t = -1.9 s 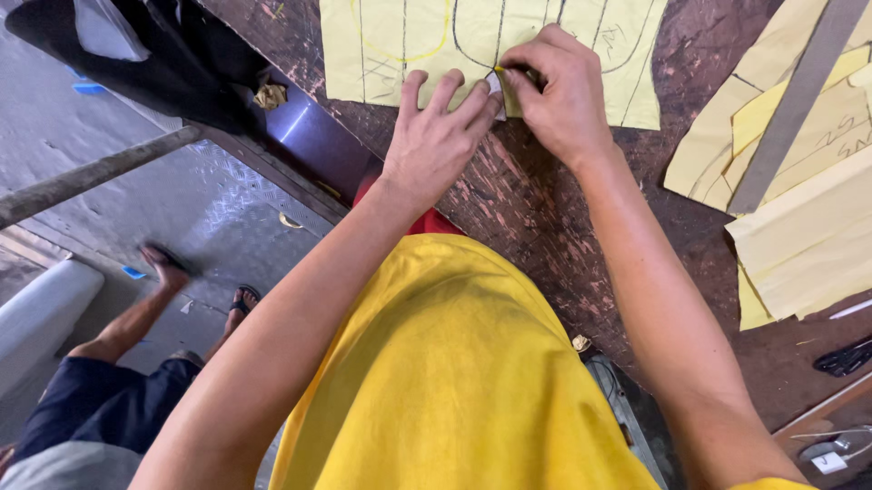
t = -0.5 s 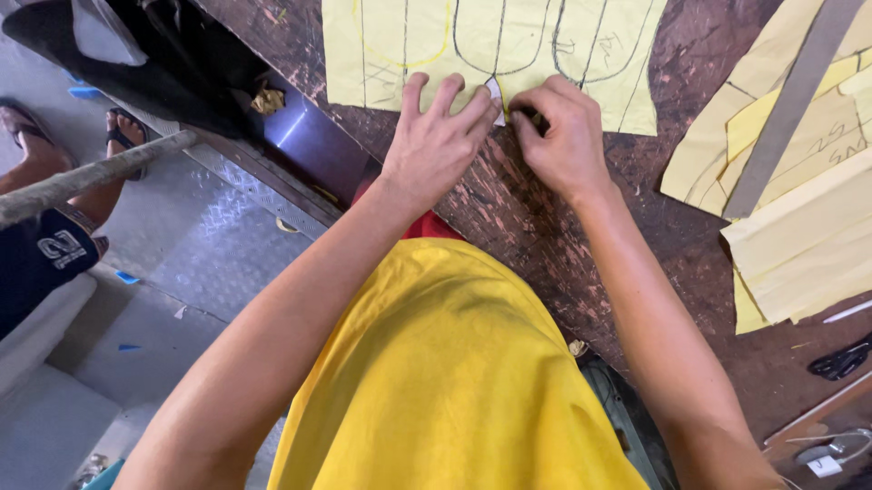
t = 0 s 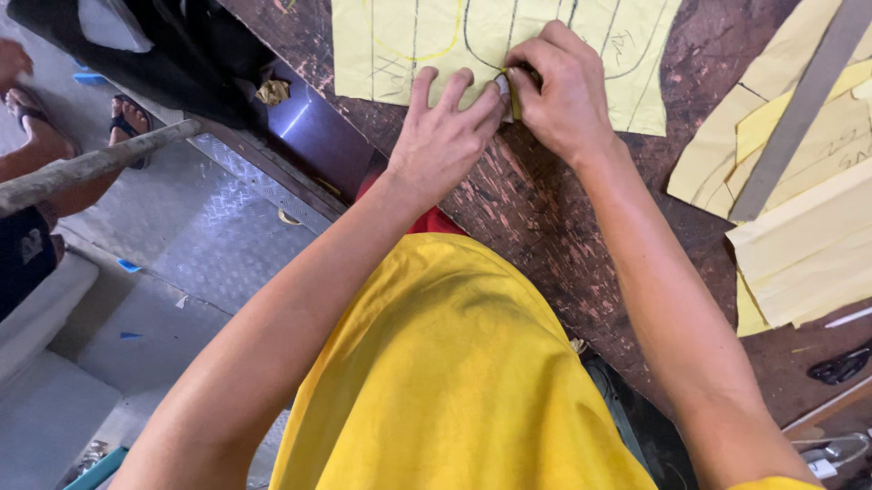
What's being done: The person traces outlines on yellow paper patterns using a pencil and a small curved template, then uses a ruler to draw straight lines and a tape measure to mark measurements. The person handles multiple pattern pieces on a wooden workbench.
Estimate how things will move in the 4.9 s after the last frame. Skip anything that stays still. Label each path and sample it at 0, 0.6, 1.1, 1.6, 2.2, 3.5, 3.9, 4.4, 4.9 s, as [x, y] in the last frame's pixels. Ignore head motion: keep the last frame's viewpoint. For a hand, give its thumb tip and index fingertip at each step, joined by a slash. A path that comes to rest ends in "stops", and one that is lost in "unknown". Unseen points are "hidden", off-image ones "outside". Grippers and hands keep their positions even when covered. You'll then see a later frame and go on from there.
yellow paper pattern with three drawn ovals: [507, 27] [507, 27] [507, 27] outside outside [405, 98] [405, 98] [405, 98] outside
small white curved triangular template: [504, 95] [485, 91] [487, 96] [475, 93] [466, 111] [474, 120] [471, 129] [465, 127] [479, 117]
short yellow pencil: [505, 71] hidden hidden hidden [484, 109] [462, 102] [458, 123] [478, 146] [525, 182]
left hand: [477, 132]/[492, 100] [465, 132]/[482, 93] [474, 51]/[520, 28] [466, 92]/[593, 91] [462, 96]/[580, 104] [475, 104]/[578, 105] [472, 99]/[577, 104] [470, 120]/[577, 105] [474, 99]/[588, 97]
right hand: [510, 68]/[512, 60] [497, 117]/[501, 97] [499, 118]/[504, 97] [488, 114]/[494, 92] [482, 120]/[493, 99] [457, 114]/[468, 99] [454, 135]/[462, 123] [482, 155]/[488, 151] [480, 129]/[503, 125]

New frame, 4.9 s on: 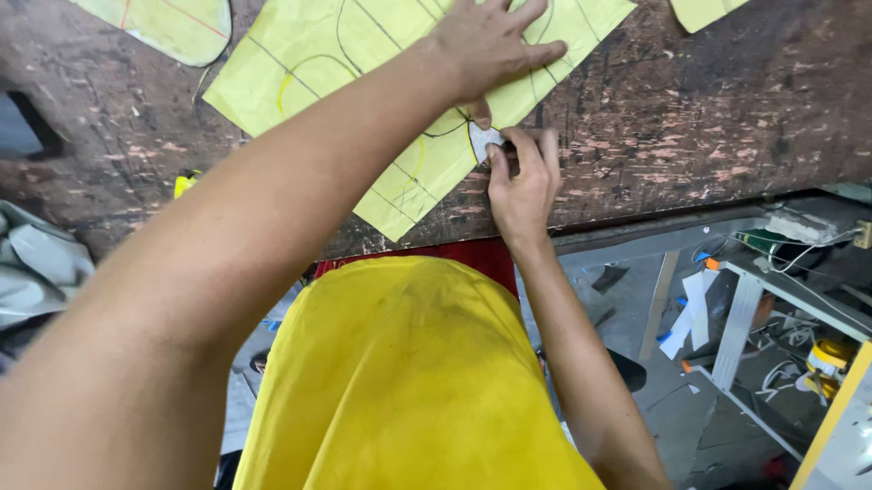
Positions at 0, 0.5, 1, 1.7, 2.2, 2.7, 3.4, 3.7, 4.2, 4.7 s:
yellow paper pattern with three drawn ovals: [395, 44] [434, 46] [451, 15] [561, 37] stops
small white curved triangular template: [484, 142] [593, 126] [682, 88] [550, 134] [557, 130] stops
short yellow pencil: [564, 157] [625, 145] [720, 109] [643, 113] [588, 116] hidden hidden hidden hidden [570, 66]
left hand: [470, 130]/[562, 40] [419, 139]/[426, 79] [491, 131]/[459, 49] [550, 175]/[542, 150] [562, 159]/[547, 130] [560, 150]/[543, 124] stops
right hand: [492, 152]/[507, 133] [607, 134]/[615, 130] [699, 97]/[711, 94] [572, 128]/[572, 116] [579, 128]/[581, 117] [595, 78]/[590, 66] [583, 116]/[568, 103] [579, 117]/[566, 105] [577, 118]/[565, 105] [579, 68]/[562, 61]

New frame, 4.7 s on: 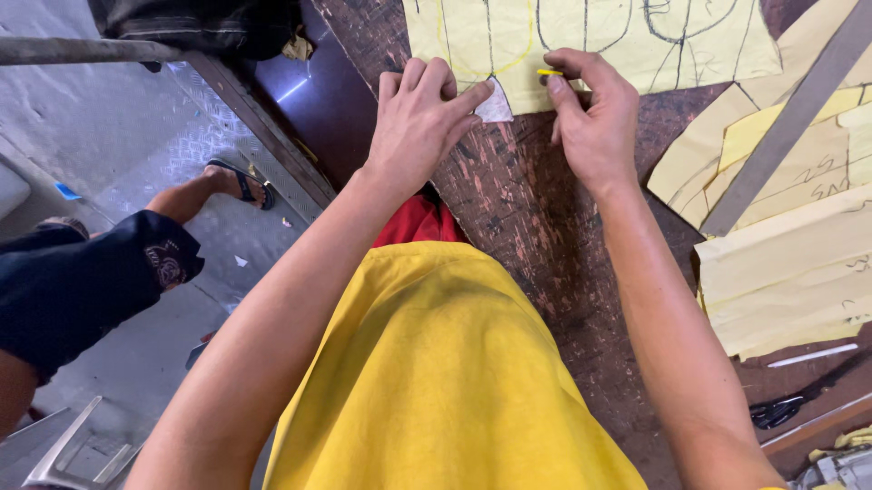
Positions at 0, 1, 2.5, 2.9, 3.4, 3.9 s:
yellow paper pattern with three drawn ovals: [586, 22] [586, 22] [586, 22] [586, 22] [586, 22] outside
small white curved triangular template: [495, 103] [489, 101] [496, 97] [496, 94] [478, 89] [463, 94]
short yellow pencil: [549, 72] [493, 72] [508, 79] [499, 55] hidden hidden
left hand: [473, 124]/[491, 89] [470, 119]/[484, 82] [473, 114]/[492, 76] [472, 117]/[487, 82] [456, 112]/[475, 75] [482, 63]/[550, 43]
right hand: [552, 82]/[550, 60] [502, 76]/[499, 68] [514, 87]/[514, 77] [509, 61]/[511, 53] [490, 107]/[497, 86] [472, 112]/[480, 90]

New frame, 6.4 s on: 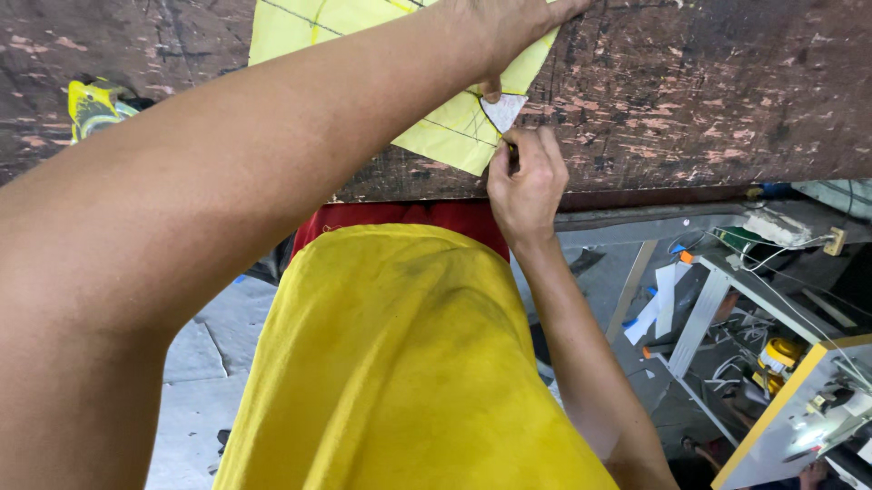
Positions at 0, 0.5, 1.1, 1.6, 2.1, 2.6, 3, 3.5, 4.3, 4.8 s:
yellow paper pattern with three drawn ovals: [395, 14] outside outside outside outside outside outside outside stops
small white curved triangular template: hidden [511, 109] [599, 109] [678, 94] [745, 97] [743, 69] [612, 108] [563, 105] stops
short yellow pencil: hidden hidden [643, 124] [719, 122] [786, 122] [790, 80] [654, 115] [585, 131] hidden hidden
right hand: [506, 144]/[508, 135] [555, 119]/[555, 96] [615, 118]/[618, 116] [695, 110]/[700, 109] [762, 109]/[770, 106] [764, 77]/[766, 75] [635, 112]/[635, 106] [576, 114]/[575, 116] [566, 119]/[576, 98] [566, 120]/[573, 100]

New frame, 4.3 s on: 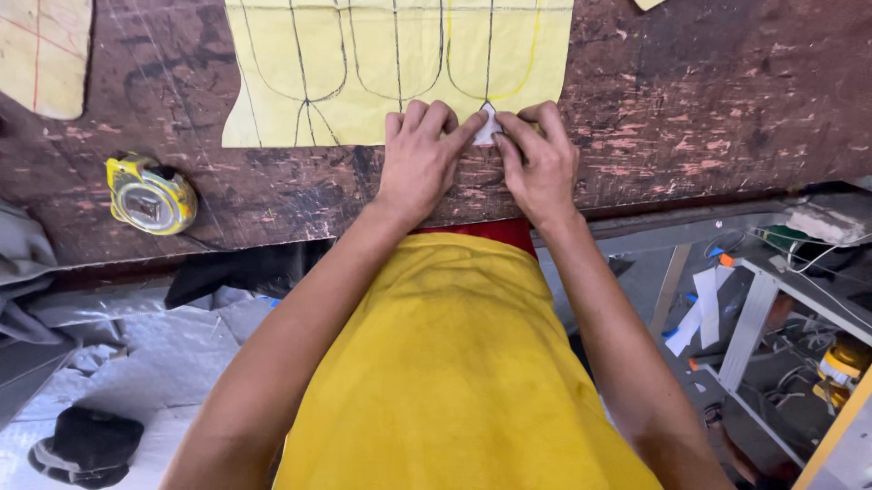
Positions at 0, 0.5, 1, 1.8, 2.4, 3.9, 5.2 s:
short yellow pencil: hidden hidden hidden [497, 103] [503, 113] [486, 99] [500, 79]
left hand: [462, 147]/[492, 107] [468, 142]/[487, 111] [463, 140]/[487, 109] [451, 150]/[484, 108] [455, 150]/[484, 110] [461, 148]/[480, 108] [535, 161]/[500, 122]
right hand: [498, 138]/[500, 116] [496, 139]/[498, 119] [496, 141]/[497, 120] [503, 103]/[500, 90] [513, 116]/[507, 108] [496, 104]/[492, 95] [504, 102]/[491, 92]

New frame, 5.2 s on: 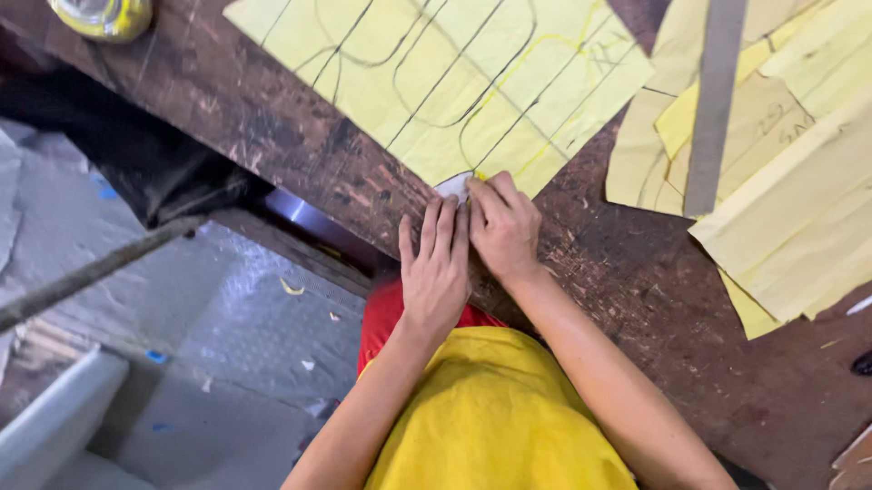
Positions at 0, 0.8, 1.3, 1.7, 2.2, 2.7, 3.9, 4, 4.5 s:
small white curved triangular template: [454, 186] [458, 178] [457, 174] [458, 170] [453, 167] [462, 168] [459, 171] [452, 172] [395, 128]
short yellow pencil: [481, 177] [476, 165] [473, 157] [474, 153] [443, 163] [455, 131] [502, 121] hidden hidden
left hand: [463, 251]/[459, 205] [470, 240]/[458, 188] [471, 229]/[455, 184] [476, 224]/[455, 180] [473, 226]/[458, 194] [472, 223]/[459, 182] [474, 228]/[457, 180] [461, 225]/[445, 175] [404, 184]/[394, 134]
right hand: [472, 194]/[469, 180] [485, 172]/[480, 160] [483, 156]/[477, 148] [482, 156]/[476, 148] [456, 161]/[448, 154] [462, 134]/[457, 127] [499, 127]/[494, 118] [505, 141]/[491, 131] [494, 142]/[484, 129]

